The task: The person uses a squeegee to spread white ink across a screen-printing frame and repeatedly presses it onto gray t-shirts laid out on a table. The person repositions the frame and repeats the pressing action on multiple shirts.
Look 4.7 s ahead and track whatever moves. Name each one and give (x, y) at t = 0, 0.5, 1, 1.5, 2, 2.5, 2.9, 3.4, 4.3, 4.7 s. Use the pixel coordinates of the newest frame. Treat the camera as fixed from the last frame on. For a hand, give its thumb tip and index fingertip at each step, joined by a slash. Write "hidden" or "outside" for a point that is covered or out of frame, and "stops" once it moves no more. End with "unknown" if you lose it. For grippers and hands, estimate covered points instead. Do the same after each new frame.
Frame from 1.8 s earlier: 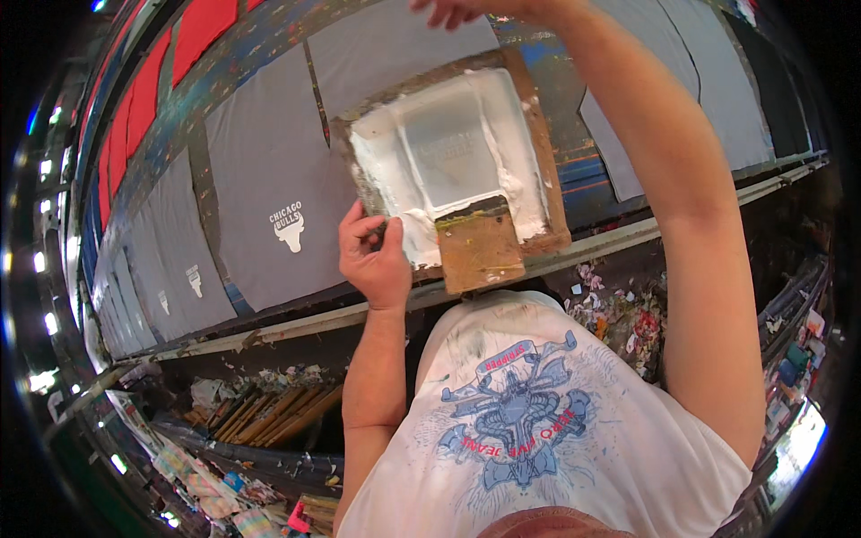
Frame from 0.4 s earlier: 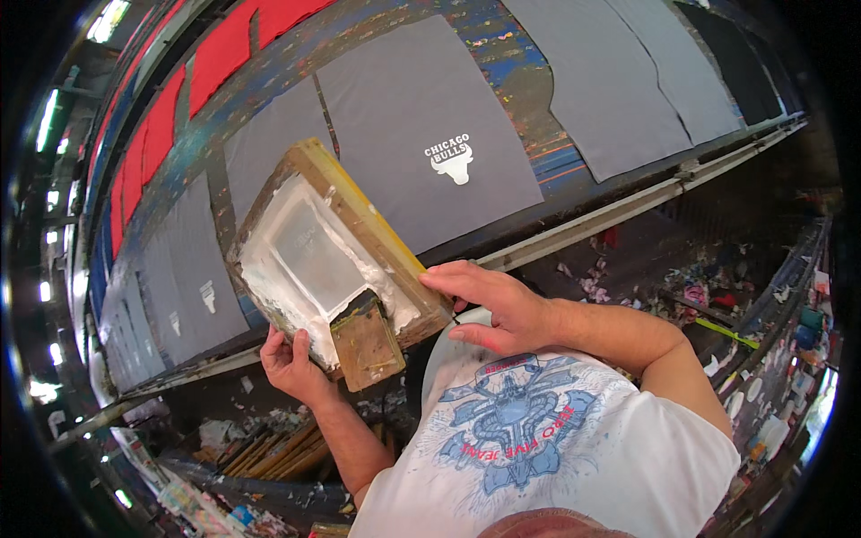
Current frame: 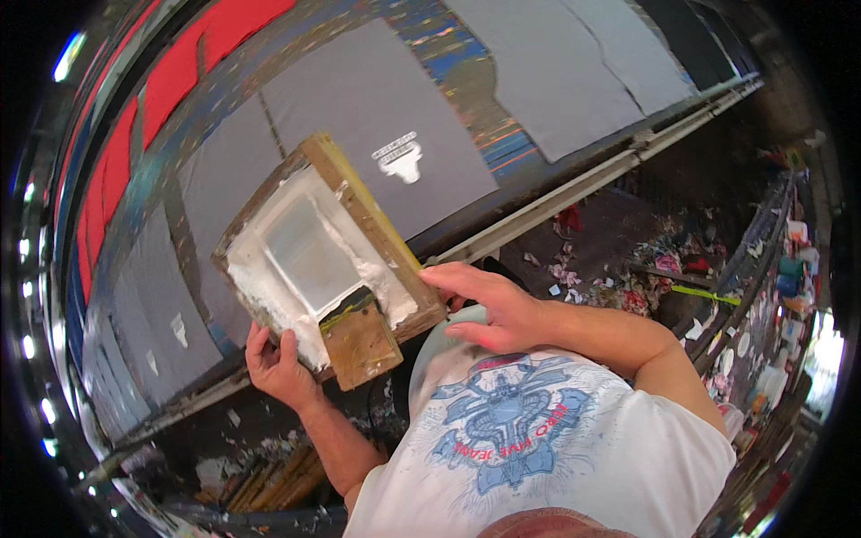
wooden screen-printing frame: (323, 262) (513, 103) (594, 86) (589, 88) (599, 84) (605, 85) (605, 85) (605, 85) (605, 85) (599, 93)
wooden squeegee: (359, 340) (539, 178) (615, 133) (613, 133) (634, 115) (638, 110) (618, 91) (594, 54) (653, 112) (630, 129)
left hand: (286, 333)/(265, 329) (431, 183)/(403, 154) (557, 124)/(550, 107) (556, 125)/(548, 113) (576, 115)/(565, 95) (586, 106)/(571, 87) (582, 104)/(572, 92) (581, 104)/(570, 95) (578, 109)/(567, 91) (570, 120)/(553, 101)
right hand: (449, 335)/(419, 273) (604, 162)/(595, 123) (652, 118)/(640, 108) (650, 116)/(637, 107) (656, 120)/(647, 106) (654, 112)/(644, 103) (635, 97)/(623, 86) (602, 54)/(589, 47) (662, 122)/(652, 102) (599, 45)/(582, 37)

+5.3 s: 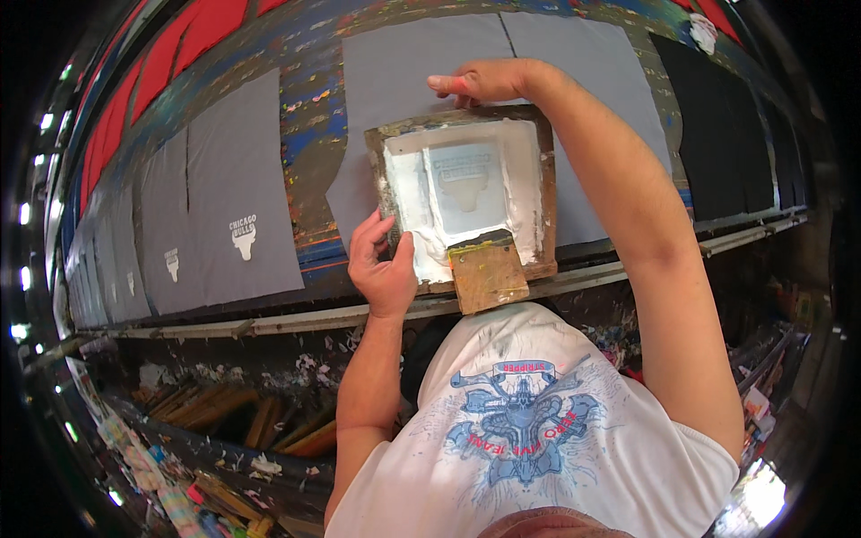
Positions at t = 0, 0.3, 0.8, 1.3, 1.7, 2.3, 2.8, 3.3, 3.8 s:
wooden screen-printing frame: (464, 195) (456, 189) (470, 180) (479, 174) (483, 175) (499, 181) stops
wooden squeegee: (487, 273) (480, 268) (499, 265) (500, 260) (507, 266) (515, 255) (485, 116) (503, 197) (515, 259)
left hand: (406, 234)/(389, 218) (395, 228)/(375, 212) (401, 225)/(384, 198) (414, 215)/(400, 197) (418, 215)/(400, 185) (430, 213)/(420, 184) (432, 214)/(426, 186) (434, 215)/(429, 188) (438, 221)/(423, 185)
right hand: (423, 83)/(447, 100) (584, 93)/(565, 74) (554, 278)/(566, 229) (556, 284)/(572, 229) (523, 296)/(508, 273) (530, 274)/(508, 253) (514, 121)/(476, 104) (523, 211)/(493, 197) (530, 305)/(510, 267)

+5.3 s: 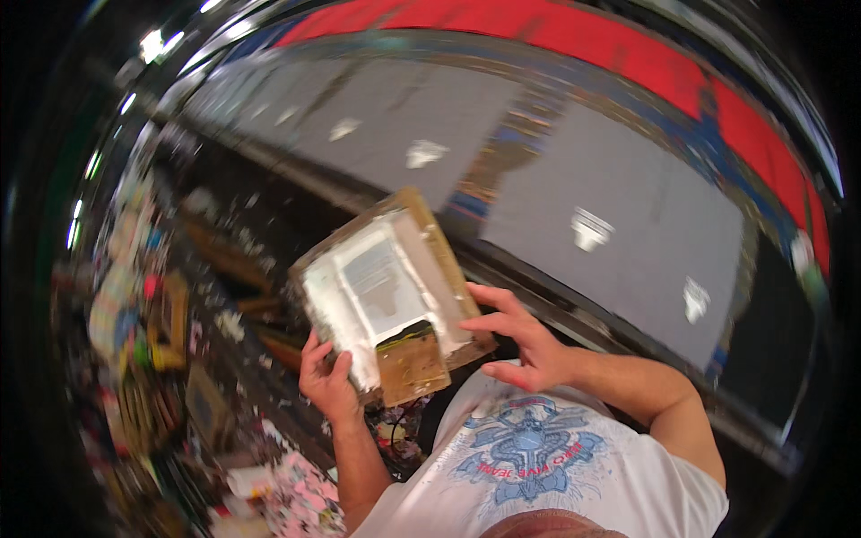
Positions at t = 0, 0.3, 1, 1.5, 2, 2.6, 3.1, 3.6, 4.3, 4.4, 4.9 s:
wooden screen-printing frame: (387, 293) (275, 301) (206, 257) (195, 203) (220, 136) (275, 101) (284, 107) stops
wooden squeegee: (410, 364) (315, 356) (239, 289) (213, 237) (222, 171) (268, 133) (275, 139) (278, 140) (278, 139) (277, 139) (282, 132)
left hand: (346, 355)/(328, 344) (280, 357)/(262, 349) (226, 326)/(212, 322) (201, 267)/(191, 262) (214, 182)/(209, 171) (273, 125)/(273, 117) (282, 131)/(281, 123) (285, 131)/(284, 124) (285, 130)/(286, 124) (286, 131)/(286, 125) (287, 130)/(291, 118)
right hand: (485, 372)/(461, 326) (373, 348)/(337, 312) (258, 254)/(238, 239) (224, 211)/(214, 197) (236, 167)/(237, 147) (274, 143)/(289, 128) (280, 149)/(298, 134) (281, 151)/(298, 135) (269, 160)/(271, 141) (270, 155)/(273, 141) (280, 140)/(282, 128)

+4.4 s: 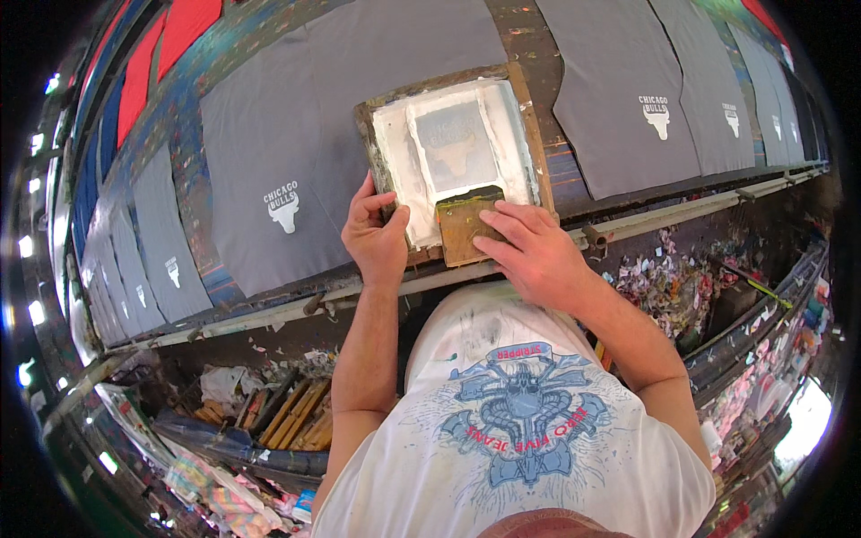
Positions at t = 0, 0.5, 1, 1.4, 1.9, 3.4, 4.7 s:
wooden screen-printing frame: (455, 161) (455, 161) (455, 161) (455, 161) (455, 161) (446, 154) (251, 338)
wooden squeegee: (474, 229) (475, 208) (474, 183) (456, 110) (485, 212) (473, 249) (308, 387)
left hand: (402, 206)/(393, 195) (405, 203)/(387, 177) (406, 205)/(387, 168) (410, 205)/(391, 167) (410, 205)/(392, 168) (382, 227)/(334, 203) (264, 396)/(229, 391)
right hand: (503, 264)/(484, 240) (508, 224)/(479, 202) (505, 203)/(476, 184) (485, 112)/(450, 99) (511, 229)/(484, 214) (399, 8)/(417, 33) (452, 337)/(460, 325)

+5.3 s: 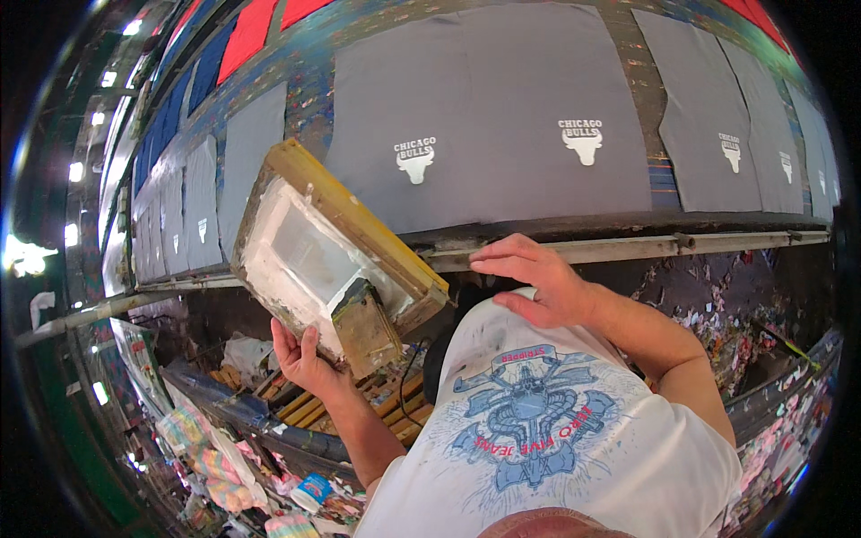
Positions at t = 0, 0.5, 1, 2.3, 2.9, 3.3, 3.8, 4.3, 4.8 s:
wooden screen-printing frame: (331, 260) (382, 163) (416, 171) stops
wooden squeegee: (365, 330) (395, 222) (425, 228) (415, 207) (420, 223) (423, 219) (411, 128) (417, 203) (415, 222)
left hand: (309, 327)/(273, 315) (348, 204)/(322, 175) (380, 206)/(370, 185) (389, 204)/(368, 174) (387, 207)/(367, 176) (386, 207)/(366, 178) (391, 209)/(371, 178) (389, 209)/(369, 179) (384, 209)/(364, 178)
right hand: (497, 300)/(477, 267) (461, 243)/(473, 197) (489, 248)/(502, 210) (439, 226)/(419, 206) (446, 242)/(422, 222) (441, 238)/(425, 218) (436, 135)/(413, 124) (437, 221)/(417, 205) (423, 160)/(413, 131)

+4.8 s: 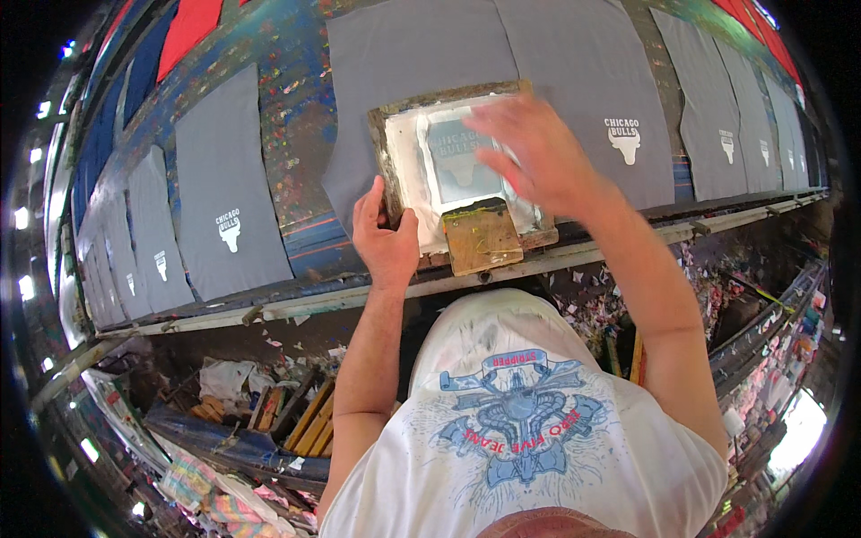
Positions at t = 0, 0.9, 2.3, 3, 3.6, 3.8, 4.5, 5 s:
wooden screen-printing frame: (463, 171) (431, 174) (181, 259) (226, 246) (236, 240) stops
wooden squeegee: (482, 237) (462, 257) (225, 297) (255, 285) (259, 283) (258, 283) (245, 285) (255, 291)
left hand: (405, 214)/(379, 180) (372, 239)/(336, 220) (188, 290)/(166, 279) (230, 259)/(214, 239) stops
right hand: (483, 162)/(470, 125) (430, 27)/(436, 44) (254, 322)/(247, 264) (292, 316)/(296, 267) (297, 306)/(283, 274) (285, 313)/(258, 297) (260, 293)/(238, 282) (266, 307)/(249, 293)

